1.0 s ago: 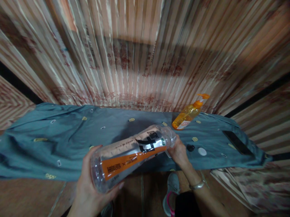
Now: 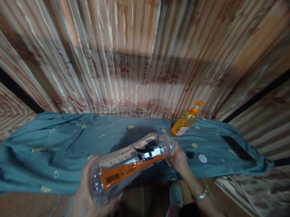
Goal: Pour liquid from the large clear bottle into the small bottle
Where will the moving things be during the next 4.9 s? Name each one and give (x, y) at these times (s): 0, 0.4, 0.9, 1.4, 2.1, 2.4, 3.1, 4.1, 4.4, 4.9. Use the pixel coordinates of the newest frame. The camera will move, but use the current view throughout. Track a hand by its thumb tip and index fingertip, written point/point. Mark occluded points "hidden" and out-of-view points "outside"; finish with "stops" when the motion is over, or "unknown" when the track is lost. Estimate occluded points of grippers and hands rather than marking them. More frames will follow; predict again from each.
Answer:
large clear bottle with orange label: (130, 165) (130, 163) (131, 163) (132, 161) (133, 159) (133, 159) (133, 158) (133, 157) (134, 157) (136, 153)
left hand: (118, 182)/(100, 157) (119, 183)/(101, 156) (118, 182)/(99, 156) (119, 181)/(101, 155) (120, 179)/(102, 152) (120, 178)/(101, 152) (119, 178)/(98, 153) (119, 179)/(98, 154) (119, 178)/(99, 153) (121, 174)/(100, 151)

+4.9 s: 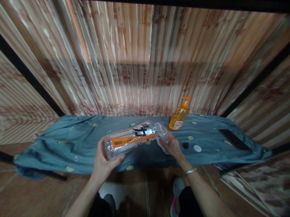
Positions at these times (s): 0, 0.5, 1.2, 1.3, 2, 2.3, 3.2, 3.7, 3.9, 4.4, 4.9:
large clear bottle with orange label: (135, 139) (133, 142) (131, 144) stops

